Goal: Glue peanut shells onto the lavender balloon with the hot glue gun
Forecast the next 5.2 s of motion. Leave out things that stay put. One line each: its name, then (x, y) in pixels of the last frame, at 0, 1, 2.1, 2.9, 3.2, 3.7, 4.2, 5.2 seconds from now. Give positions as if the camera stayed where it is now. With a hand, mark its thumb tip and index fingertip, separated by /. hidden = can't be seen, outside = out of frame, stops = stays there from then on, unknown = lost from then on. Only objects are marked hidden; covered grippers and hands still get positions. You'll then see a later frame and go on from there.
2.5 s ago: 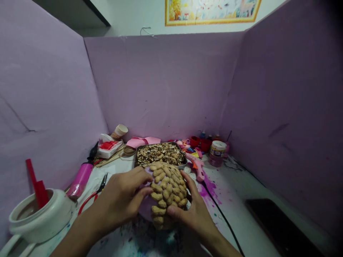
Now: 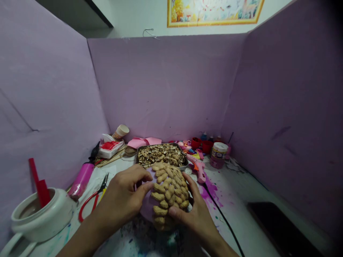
left hand: (150, 181)/(152, 187) (141, 170)/(139, 184) (154, 188)/(158, 193) (155, 193)/(155, 198) (155, 191)/(155, 195) (153, 186)/(157, 188) (152, 189)/(159, 192) (154, 190)/(157, 193)
right hand: (171, 209)/(182, 173) (176, 206)/(184, 173) (174, 214)/(181, 175) (172, 214)/(182, 176) (173, 214)/(181, 175) (176, 211)/(181, 175) (176, 213)/(181, 176) (175, 214)/(181, 176)

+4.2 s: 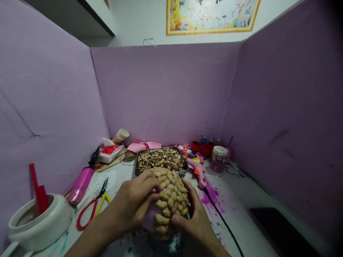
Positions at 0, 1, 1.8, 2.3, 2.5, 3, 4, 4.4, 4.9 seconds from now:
lavender balloon partly covered with peanut shells: (163, 202) (163, 202) (158, 203) (121, 188) (109, 183) (111, 184) (112, 181) (113, 179) (113, 178)
left hand: (152, 194)/(159, 197) (155, 194)/(158, 198) (138, 170)/(138, 169) (103, 153)/(104, 155) (103, 153)/(105, 155) (114, 164)/(110, 170) (115, 164)/(111, 171) (120, 166)/(115, 173) (119, 166)/(115, 170)

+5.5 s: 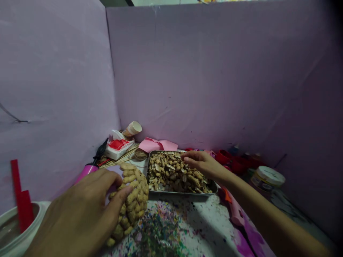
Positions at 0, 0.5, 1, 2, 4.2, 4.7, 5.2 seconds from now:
lavender balloon partly covered with peanut shells: (118, 203) (118, 205) (119, 205) (119, 205) (113, 198) stops
pink hot glue gun: (234, 206) (234, 206) (234, 206) (234, 206) (234, 206) (236, 199) (234, 254)
left hand: (127, 183)/(119, 194) (125, 187)/(118, 193) (125, 184)/(120, 195) (125, 184)/(119, 193) outside unknown
right hand: (184, 159)/(180, 162) (186, 168)/(182, 169) (164, 164)/(159, 162) (165, 157)/(161, 155) (225, 214)/(218, 201) (231, 196)/(226, 197) outside

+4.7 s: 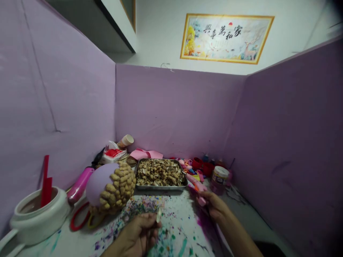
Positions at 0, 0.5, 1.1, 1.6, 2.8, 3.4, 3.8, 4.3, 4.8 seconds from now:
pink hot glue gun: (199, 189) (185, 210) (190, 208) (188, 225) (191, 223) (191, 222) (191, 222) (188, 225) (187, 227)
peanut shell half: (167, 230) (170, 238) (165, 224) (157, 216) (160, 219) (160, 217) (160, 218) (159, 214) (156, 212)
right hand: (196, 188)/(194, 189) (170, 227)/(175, 225) (180, 221)/(178, 218) (189, 232)/(183, 246) (191, 231)/(190, 249) (190, 229)/(190, 246) (191, 230)/(192, 251) (187, 234)/(189, 255) (187, 238)/outside

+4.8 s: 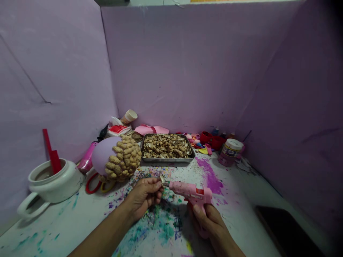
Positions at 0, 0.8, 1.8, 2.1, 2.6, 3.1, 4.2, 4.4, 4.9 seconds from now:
pink hot glue gun: (193, 193) (194, 193) (194, 192) (194, 192) (198, 191) (197, 192) (203, 186) (204, 185) (215, 163)
peanut shell half: (162, 181) (160, 178) (160, 178) (160, 179) (163, 183) (164, 185) (166, 187) (164, 187) (161, 183)
left hand: (164, 184)/(160, 187) (163, 182)/(159, 184) (163, 181)/(157, 184) (163, 181)/(157, 185) (166, 185)/(163, 189) (167, 187)/(165, 192) (168, 188)/(165, 194) (167, 188)/(164, 194) (162, 183)/(161, 190)
right hand: (193, 203)/(195, 220) (194, 201)/(191, 213) (194, 200)/(189, 206) (193, 201)/(188, 208) (196, 200)/(191, 208) (195, 203)/(185, 197) unknown

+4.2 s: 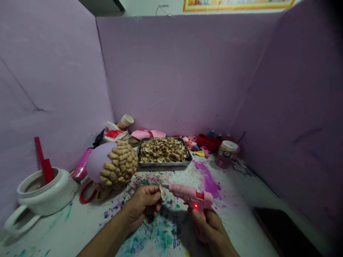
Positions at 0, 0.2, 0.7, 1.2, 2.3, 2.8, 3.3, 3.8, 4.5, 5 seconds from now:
lavender balloon partly covered with peanut shells: (112, 165) (112, 165) (112, 165) (112, 165) (159, 186) (166, 190) (161, 188) (162, 189) (162, 197) (159, 201)
pink hot glue gun: (199, 190) (200, 189) (211, 166) (208, 171) stops
peanut shell half: (162, 193) (161, 193) (157, 189) (67, 123) (133, 158) (137, 175) (136, 173) (135, 172) (141, 177) (141, 186)
left hand: (164, 194)/(162, 200) (164, 194)/(161, 200) (158, 189)/(158, 197) (72, 128)/(71, 128) (134, 161)/(131, 164) (139, 181)/(140, 180) (138, 178)/(137, 177) (139, 174)/(135, 175) (138, 180)/(141, 182) (137, 193)/(141, 199)

